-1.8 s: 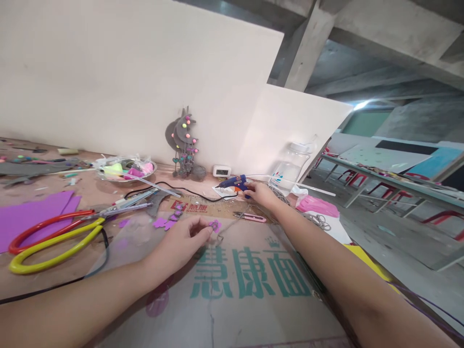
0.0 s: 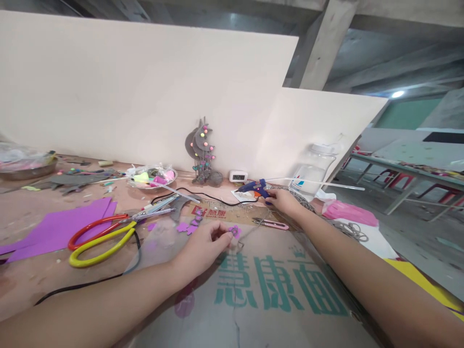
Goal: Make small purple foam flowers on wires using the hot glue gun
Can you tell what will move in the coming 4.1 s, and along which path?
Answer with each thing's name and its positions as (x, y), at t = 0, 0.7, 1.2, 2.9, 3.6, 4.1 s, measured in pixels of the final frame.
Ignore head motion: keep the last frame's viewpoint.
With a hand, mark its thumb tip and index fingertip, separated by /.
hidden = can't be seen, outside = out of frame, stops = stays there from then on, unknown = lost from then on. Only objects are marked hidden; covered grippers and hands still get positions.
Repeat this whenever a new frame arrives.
small purple foam flower: (234, 231) (229, 226) (234, 232) (236, 229) (245, 244) (247, 248)
left hand: (234, 235)/(231, 242) (232, 228)/(227, 235) (233, 235)/(234, 238) (238, 232)/(235, 239) (244, 245)/(240, 253) (245, 249)/(243, 257)
right hand: (268, 199)/(263, 197) (251, 241)/(240, 228) (246, 243)/(242, 246) unknown

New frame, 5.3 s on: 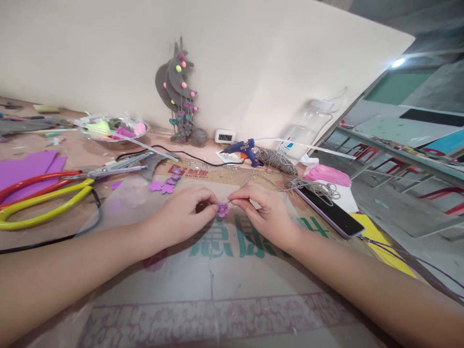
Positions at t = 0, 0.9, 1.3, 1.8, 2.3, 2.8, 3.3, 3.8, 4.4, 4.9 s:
small purple foam flower: (223, 208) (225, 205) (226, 206) (227, 207) (224, 208) (220, 198) (223, 200) stops
left hand: (218, 206)/(216, 216) (224, 205)/(222, 214) (222, 208)/(223, 211) (226, 204)/(225, 211) (224, 204)/(221, 212) (220, 195)/(218, 203) (225, 197)/(223, 207) (225, 200)/(228, 206) (222, 199)/(224, 208) (227, 201)/(232, 202)
right hand: (236, 200)/(230, 202) (236, 201)/(228, 201) (235, 201)/(226, 204) (233, 200)/(224, 202) (236, 200)/(222, 197) (233, 199)/(224, 189) (225, 200)/(220, 200) (225, 201)/(230, 204) (228, 200)/(224, 196) (226, 200)/(227, 204)

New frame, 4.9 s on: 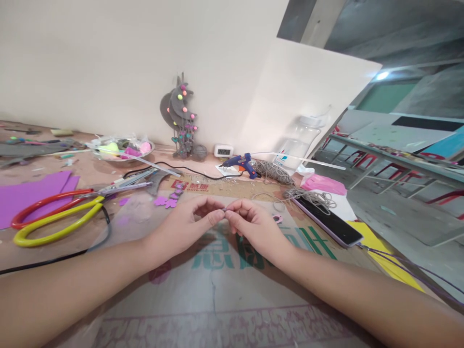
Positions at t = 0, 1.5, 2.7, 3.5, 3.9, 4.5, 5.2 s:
left hand: (225, 214)/(230, 214) (222, 211)/(221, 218) (220, 211)/(221, 218) (222, 212)/(227, 214) (218, 210)/(217, 221) (219, 210)/(221, 221) (221, 210)/(218, 218)

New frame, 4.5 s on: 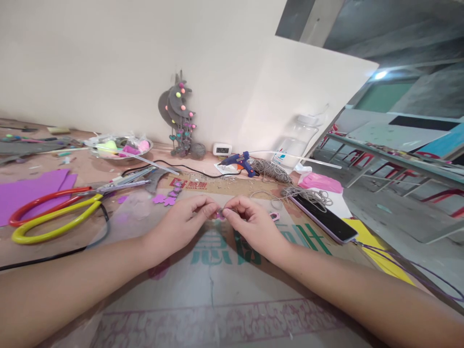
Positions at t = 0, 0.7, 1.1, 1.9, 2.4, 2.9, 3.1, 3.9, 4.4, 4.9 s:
blue hot glue gun: (238, 159) (238, 159) (238, 159) (239, 160) (263, 158) (267, 212) (262, 214) stops
small purple foam flower: (220, 214) (221, 207) (221, 205) (222, 207) (219, 204) stops
left hand: (217, 207)/(219, 218) (219, 207)/(216, 215) (218, 206)/(216, 213) (218, 206)/(215, 215) (216, 204)/(213, 212) stops
right hand: (224, 211)/(225, 215) (228, 205)/(231, 211) (243, 197)/(242, 199) (241, 168)/(244, 164) (254, 171)/(251, 172) (252, 220)/(256, 219) (248, 224)/(257, 224) stops

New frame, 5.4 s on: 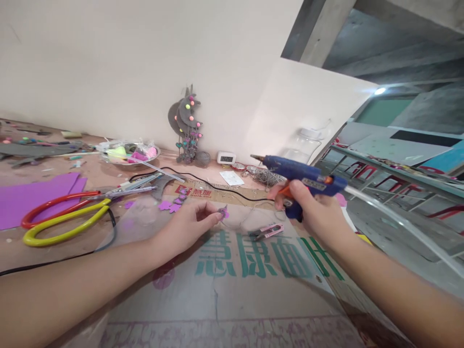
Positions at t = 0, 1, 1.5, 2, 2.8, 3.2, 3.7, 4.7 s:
blue hot glue gun: (299, 174) (245, 169) stops
right hand: (289, 181)/(272, 196) (256, 177)/(256, 175) unknown

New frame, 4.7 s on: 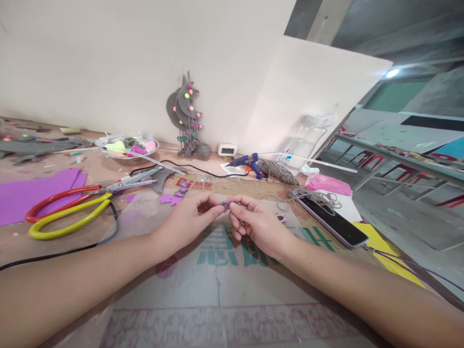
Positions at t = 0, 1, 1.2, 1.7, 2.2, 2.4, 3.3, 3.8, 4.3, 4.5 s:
left hand: (225, 207)/(225, 214) (222, 205)/(223, 209) (222, 205)/(223, 210) (222, 204)/(223, 208) (219, 201)/(219, 206) (221, 202)/(221, 207) (222, 203)/(223, 208) (221, 201)/(222, 205) (218, 200)/(218, 204) (219, 202)/(219, 207)
right hand: (230, 204)/(229, 205) (228, 205)/(227, 205) (228, 205)/(228, 206) (226, 208)/(228, 200) (230, 205)/(229, 197) (232, 206)/(226, 201) (228, 204)/(231, 216) (228, 210)/(232, 215) (225, 210)/(232, 190) (230, 208)/(228, 188)

